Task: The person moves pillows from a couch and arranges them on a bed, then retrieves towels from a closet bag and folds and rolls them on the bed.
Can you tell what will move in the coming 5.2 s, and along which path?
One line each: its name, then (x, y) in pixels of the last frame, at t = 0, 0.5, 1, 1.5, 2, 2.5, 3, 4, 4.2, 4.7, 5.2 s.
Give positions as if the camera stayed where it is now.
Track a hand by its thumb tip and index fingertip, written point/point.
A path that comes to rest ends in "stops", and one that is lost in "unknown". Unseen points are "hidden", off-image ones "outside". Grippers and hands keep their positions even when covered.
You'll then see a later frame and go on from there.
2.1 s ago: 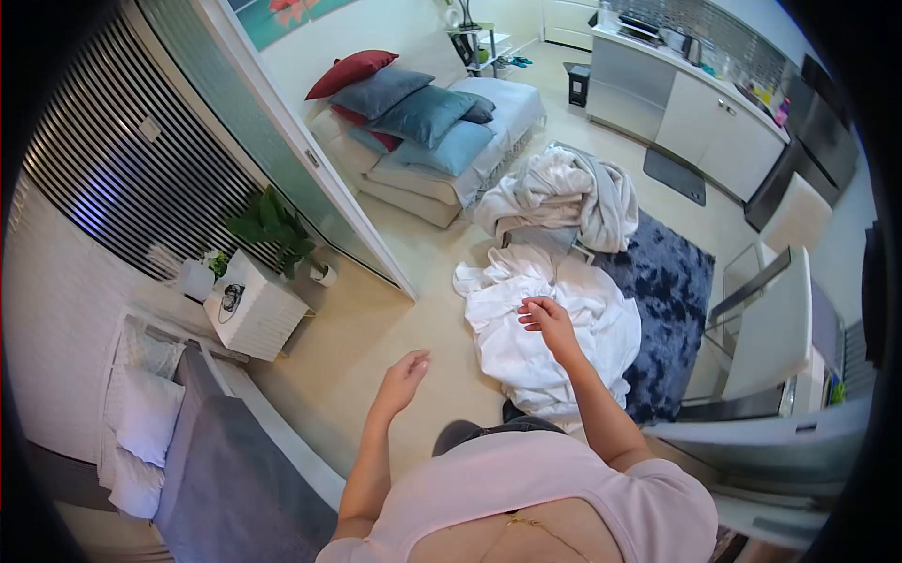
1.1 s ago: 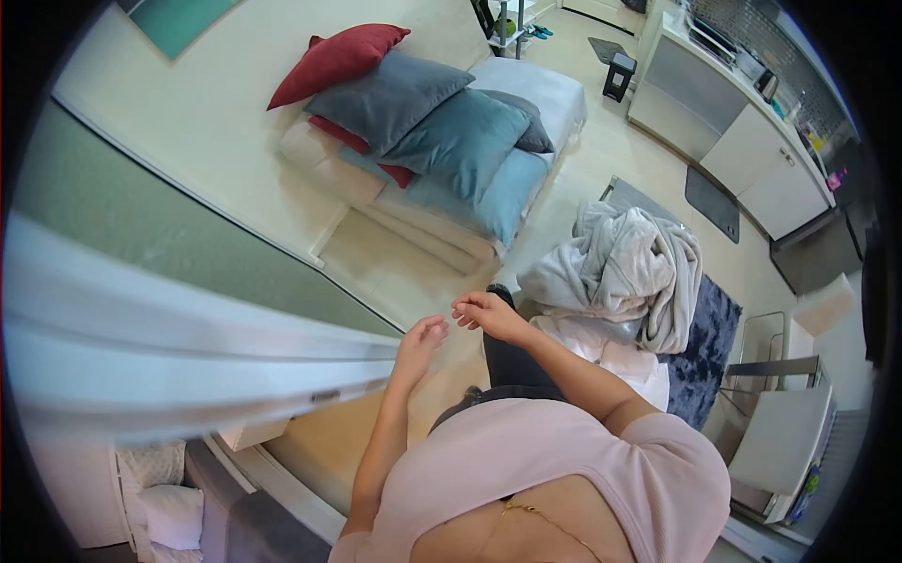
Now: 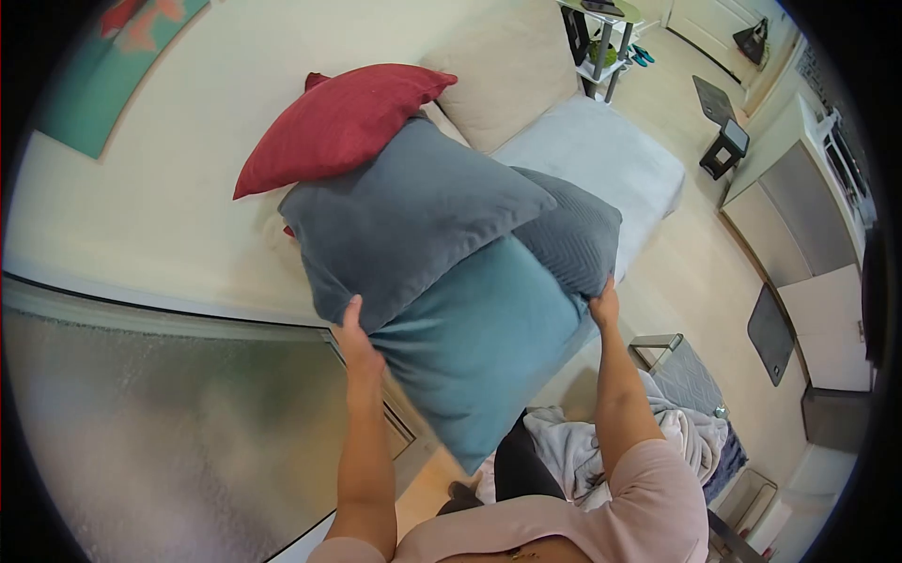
dark gray chevron pillow: (575, 229) (650, 208) (541, 262) outside outside outside outside (235, 558) (232, 557) outside (221, 558)
gray pillow with plain back: (402, 218) (318, 387) (330, 538) outside outside outside outside outside outside outside outside
teal velvet pillow: (472, 345) outside outside outside outside outside outside stops
left hand: (352, 297)/(350, 291) (295, 506)/(271, 479) outside outside outside unknown
right hand: (592, 295)/(610, 272) (698, 201)/(708, 210) (675, 347)/(720, 284) outside outside outside outside (206, 545)/(217, 540) (206, 545)/(220, 543) (190, 562)/(192, 554) (189, 546)/(189, 536)

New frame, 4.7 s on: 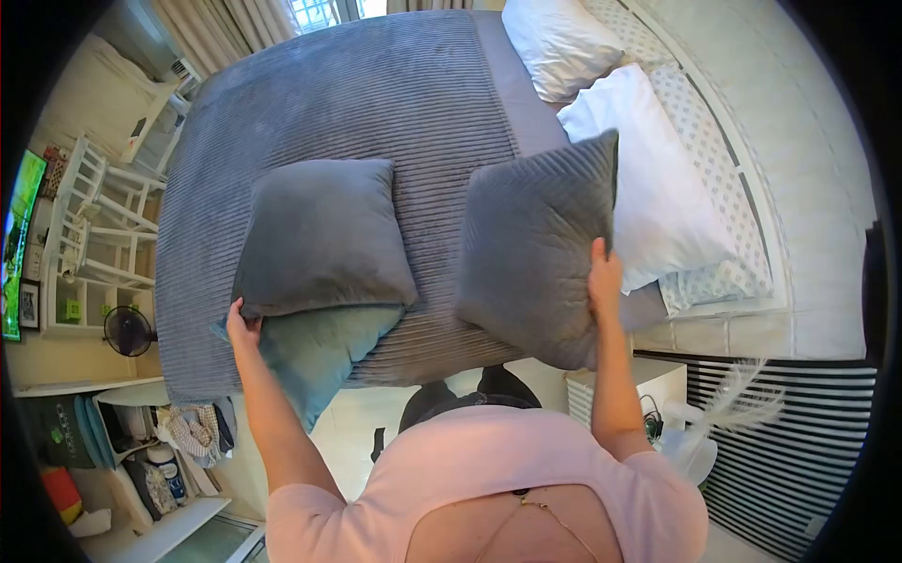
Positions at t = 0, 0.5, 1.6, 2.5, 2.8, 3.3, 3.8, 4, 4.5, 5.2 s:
dark gray chevron pillow: (538, 251) (531, 266) (612, 172) (600, 173) (601, 171) (593, 177) (589, 163) stops
gray pillow with plain back: (324, 236) (326, 238) (326, 238) (326, 238) (326, 238) (326, 238) (323, 242) (324, 201) (417, 95) (439, 217)
teal velvet pillow: (317, 352) (317, 352) (317, 352) (317, 352) (317, 352) (317, 352) (317, 352) (317, 352) (302, 311) (261, 282)
left hand: (238, 295)/(242, 293) (359, 223)/(348, 207) (536, 175)/(554, 189) (531, 179)/(543, 193) (532, 173)/(538, 189) (532, 192)/(522, 201) (259, 280)/(249, 295) (290, 246)/(278, 242) (260, 354)/(259, 356) (354, 239)/(330, 247)
right hand: (600, 237)/(603, 245) (629, 288)/(633, 289) (648, 129)/(653, 133) (630, 128)/(635, 132) (632, 124)/(636, 128) (628, 132)/(632, 129) (415, 273)/(410, 244) (348, 251)/(355, 212) (466, 86)/(472, 79) (492, 161)/(503, 138)

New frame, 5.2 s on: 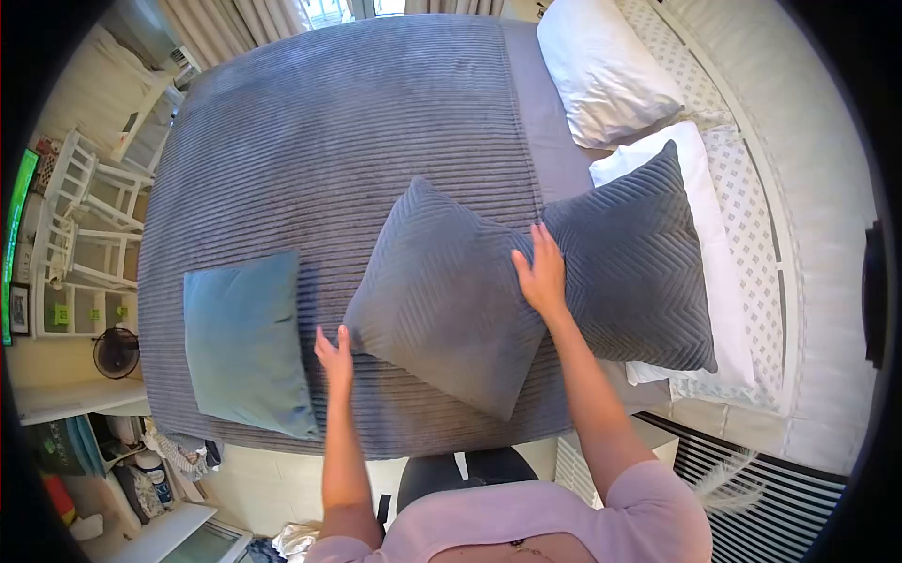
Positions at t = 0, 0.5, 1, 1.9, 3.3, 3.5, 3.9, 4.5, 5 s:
dark gray chevron pillow: (631, 265) (631, 265) (631, 265) (631, 265) (631, 265) (631, 265) (630, 241) (635, 255) (630, 259)
gray pillow with plain back: (444, 296) (459, 301) (444, 309) (472, 134) (560, 59) stops
left hand: (343, 327)/(316, 326) (352, 290)/(359, 298) (348, 297)/(325, 278) (340, 193)/(328, 192) unknown
right hand: (518, 256)/(536, 225) (536, 316)/(556, 310) (514, 315)/(537, 293) (532, 85)/(544, 103) (592, 18)/(608, 27) (594, 20)/(614, 24) (645, 159)/(679, 152) (654, 157)/(665, 163) (675, 204)/(707, 179)

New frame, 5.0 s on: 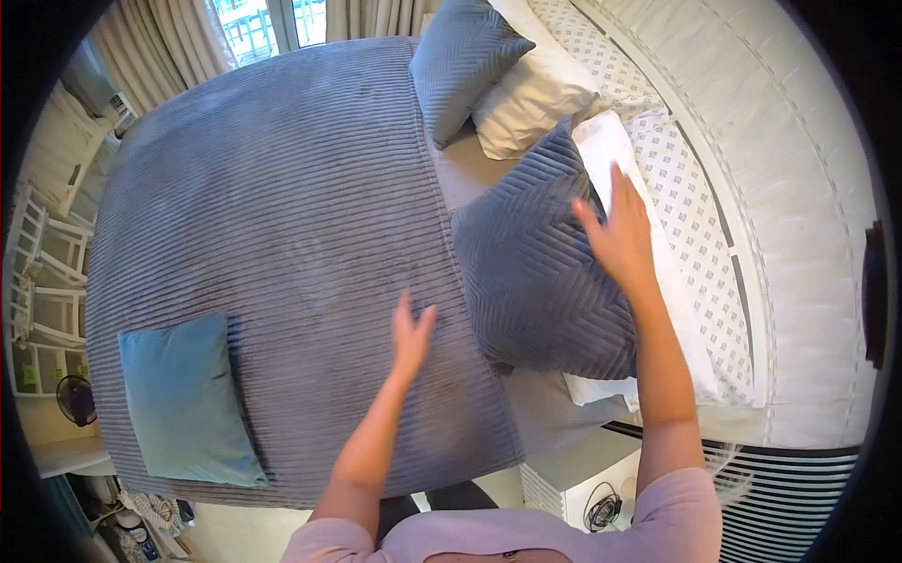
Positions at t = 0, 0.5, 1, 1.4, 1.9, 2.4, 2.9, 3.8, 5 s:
teal velvet pillow: (186, 404) (188, 395) (195, 396) (159, 400) (333, 365) (339, 373) (328, 362) (482, 152) (475, 138)
left hand: (431, 309)/(408, 291) (205, 468)/(185, 463) (174, 455)/(190, 445) (109, 447)/(94, 436) (258, 469)/(246, 455) (243, 375)/(249, 380) (234, 390)/(229, 377) (327, 329)/(296, 304) unknown
right hand: (581, 204)/(621, 166) (653, 303)/(656, 314) (632, 304)/(652, 289) (321, 376)/(325, 347) (446, 371)/(447, 381) (367, 305)/(384, 312) (318, 282)/(312, 228) (478, 73)/(498, 82) (420, 168)/(425, 131)

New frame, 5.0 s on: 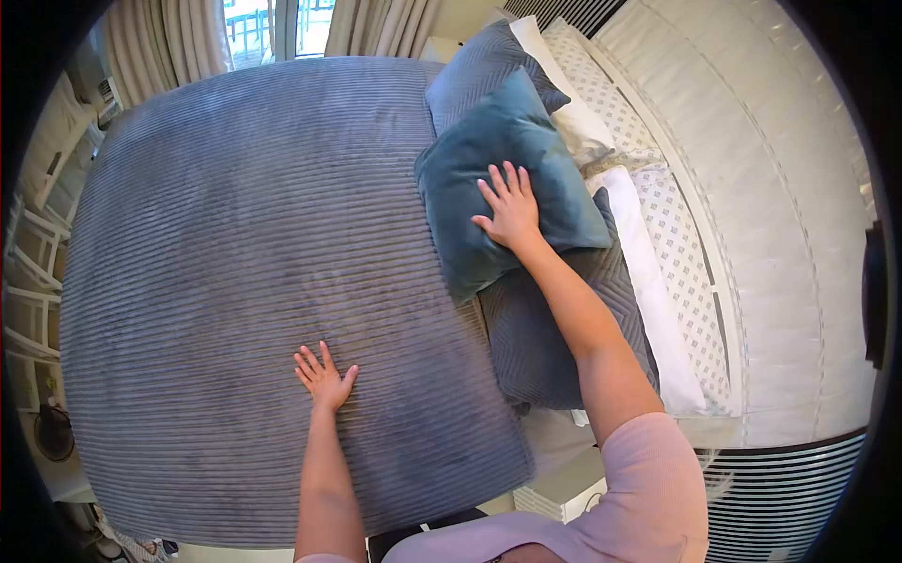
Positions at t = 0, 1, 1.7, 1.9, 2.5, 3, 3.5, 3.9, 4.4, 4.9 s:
right hand: (472, 215)/(479, 179) (467, 413)/(461, 381) (398, 519)/(393, 501) outside unknown

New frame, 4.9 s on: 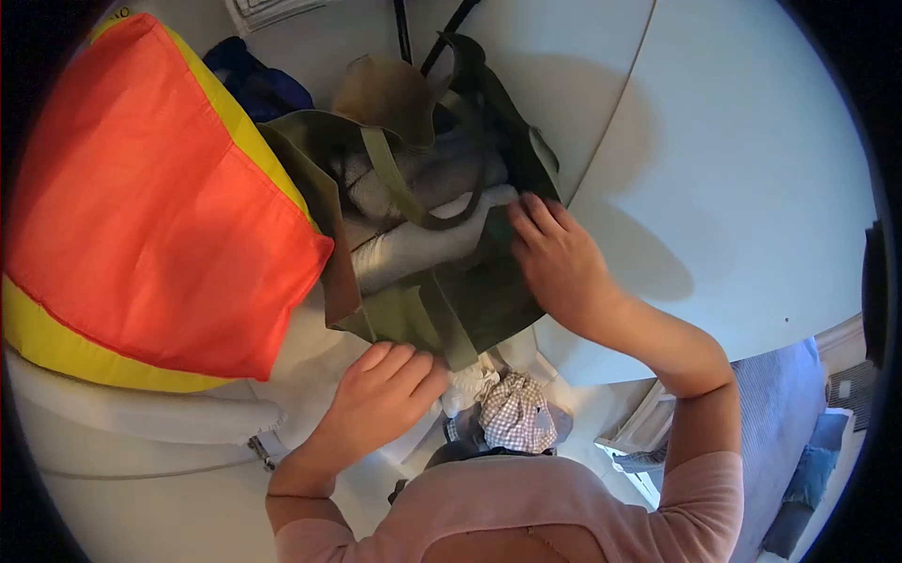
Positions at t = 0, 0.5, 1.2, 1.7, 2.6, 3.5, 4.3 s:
green Landers tote bag: (416, 239) (405, 243) (395, 245) (393, 249) (406, 243) (425, 220) (421, 199)
rolled gray towel: (444, 152) (444, 152) (390, 146) (389, 153) (419, 182) (488, 139) (394, 86)
left hand: (423, 384)/(432, 371) (404, 385)/(413, 368) (377, 383)/(388, 363) (356, 378)/(367, 362) (367, 385)/(379, 370) (380, 230)/(378, 224) (348, 52)/(345, 60)
right hand: (524, 258)/(523, 238) (374, 221)/(365, 217) (372, 200)/(366, 192) (379, 194)/(363, 187) (424, 189)/(407, 153) (487, 149)/(516, 123) (433, 207)/(408, 187)

